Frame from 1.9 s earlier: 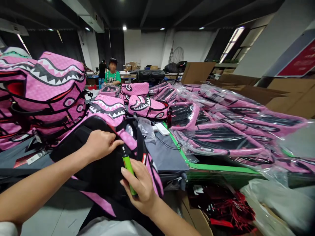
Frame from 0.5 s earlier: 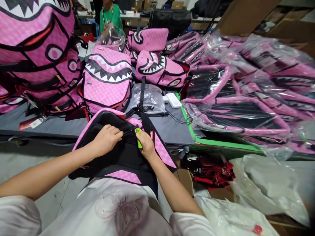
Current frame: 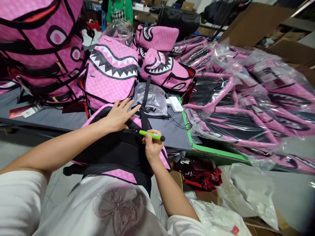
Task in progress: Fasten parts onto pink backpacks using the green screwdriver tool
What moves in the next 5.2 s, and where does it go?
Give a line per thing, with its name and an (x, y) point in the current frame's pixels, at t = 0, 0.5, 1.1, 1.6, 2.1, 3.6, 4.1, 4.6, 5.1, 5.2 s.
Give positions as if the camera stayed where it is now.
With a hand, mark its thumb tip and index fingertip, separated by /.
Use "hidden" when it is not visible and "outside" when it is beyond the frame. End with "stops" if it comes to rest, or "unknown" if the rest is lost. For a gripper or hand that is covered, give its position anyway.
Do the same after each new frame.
green screwdriver tool: (151, 135) (151, 131) (148, 129) (144, 127) (144, 125) (144, 126) (129, 138) (132, 139) (132, 135) (131, 133)
pink shark backpack: (117, 147) (109, 143) (106, 142) (105, 142) (106, 141) (110, 151) (117, 151) (115, 151) (113, 149) (113, 148)
left hand: (128, 127)/(139, 108) (131, 134)/(129, 129) (128, 136)/(130, 136) (128, 135)/(130, 135) (128, 135)/(129, 135) (125, 136)/(129, 135) (116, 124)/(125, 101) (117, 128)/(134, 107) (119, 124)/(128, 104) (119, 123)/(126, 103)
right hand: (145, 134)/(146, 133) (143, 130)/(144, 127) (139, 126)/(140, 130) (135, 126)/(138, 130) (135, 124)/(137, 129) (138, 126)/(139, 130) (123, 135)/(122, 127) (125, 137)/(124, 128) (125, 133)/(125, 131) (125, 133)/(124, 130)

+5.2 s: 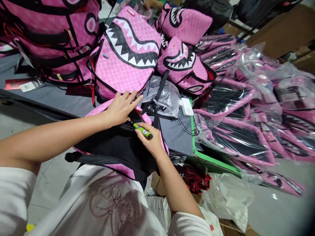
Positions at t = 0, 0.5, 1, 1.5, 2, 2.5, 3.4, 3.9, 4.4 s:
green screwdriver tool: (143, 131) (141, 130) (140, 128) (136, 126) (134, 127) (129, 124) (134, 126) (133, 125) (125, 134)
pink shark backpack: (120, 143) (119, 141) (120, 141) (120, 141) (120, 141) (115, 138) (120, 141) (121, 141) (123, 144)
left hand: (130, 117)/(143, 96) (127, 116)/(141, 98) (124, 115)/(135, 93) (124, 114)/(134, 94) (124, 114)/(134, 94) (124, 113)/(134, 94) (124, 114)/(134, 95) (124, 113)/(134, 95) (117, 118)/(121, 98)
right hand: (136, 130)/(135, 126) (137, 129)/(133, 125) (135, 129)/(132, 125) (129, 126)/(128, 123) (129, 123)/(129, 124) (126, 123)/(127, 123) (129, 123)/(129, 123) (129, 123)/(129, 124) (119, 130)/(121, 131)

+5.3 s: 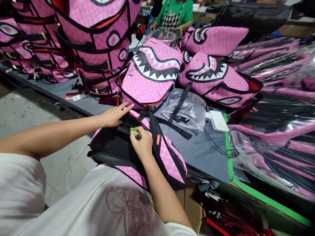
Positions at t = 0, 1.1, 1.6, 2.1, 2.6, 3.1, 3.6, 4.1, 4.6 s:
green screwdriver tool: (136, 134) (126, 127) (125, 125) (124, 124) (123, 125) (123, 123) (124, 125) (124, 126) (127, 125)
pink shark backpack: (135, 149) (133, 143) (134, 140) stops
right hand: (132, 132)/(132, 132) (121, 126)/(119, 122) stops

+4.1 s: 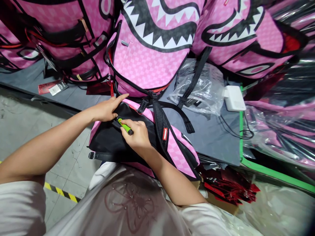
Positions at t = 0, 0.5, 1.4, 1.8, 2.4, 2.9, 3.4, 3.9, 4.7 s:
green screwdriver tool: (126, 127) (130, 126) (125, 126) (121, 124) (124, 123) (129, 123) (198, 100) (195, 110) (182, 149)
pink shark backpack: (143, 139) (143, 140) (140, 141) (138, 138) (134, 143) (138, 142) (135, 144) (135, 144) (141, 163)
left hand: (116, 115)/(127, 94) (116, 115)/(127, 95) (116, 115)/(126, 95) (117, 114)/(125, 94) (119, 112)/(126, 93) (120, 113)/(126, 93) (118, 112)/(124, 94) (118, 112)/(124, 94) (149, 136)/(150, 131)
right hand: (121, 127)/(118, 122) (122, 127)/(118, 122) (122, 127)/(118, 123) (120, 125)/(116, 120) (120, 125)/(119, 121) (125, 124)/(124, 123) (196, 102)/(199, 101) unknown

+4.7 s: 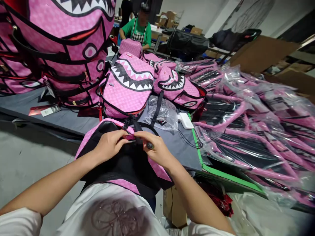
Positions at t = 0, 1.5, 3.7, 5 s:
green screwdriver tool: (149, 145) (114, 139) (183, 99) (172, 150)
pink shark backpack: (123, 161) (119, 158) (185, 72) (187, 67)
pink shark backpack: (128, 85) (128, 85) (128, 85) (116, 87)
left hand: (129, 140)/(130, 137) (103, 144)/(91, 130) (173, 52)/(172, 47) (87, 86)/(89, 70)
right hand: (141, 142)/(134, 136) (116, 139)/(113, 141) (183, 100)/(179, 95) (167, 149)/(164, 139)

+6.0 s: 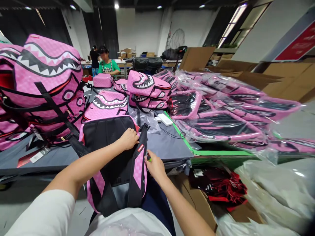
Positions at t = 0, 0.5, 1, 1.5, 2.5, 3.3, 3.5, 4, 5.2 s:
green screwdriver tool: (149, 157) (139, 168) (148, 142) (143, 144) (143, 142) (142, 140) (142, 141) (145, 142) (125, 164)
pink shark backpack: (114, 163) (114, 159) (109, 154) (107, 153) (106, 153) (104, 151) (104, 153) (109, 160) (123, 170)
left hand: (139, 143)/(135, 141) (128, 127)/(124, 127) (132, 147)/(132, 142) (131, 147)/(130, 146) (131, 147)/(129, 147) (131, 147)/(130, 147) (131, 147)/(130, 146) (129, 148)/(127, 145) (112, 146)/(113, 137)
right hand: (145, 157)/(144, 151) (144, 152)/(131, 158) (141, 139)/(143, 141) (136, 142)/(138, 145) (136, 140)/(137, 144) (136, 139)/(138, 144) (136, 139)/(138, 143) (137, 140)/(139, 144) (120, 157)/(115, 151)

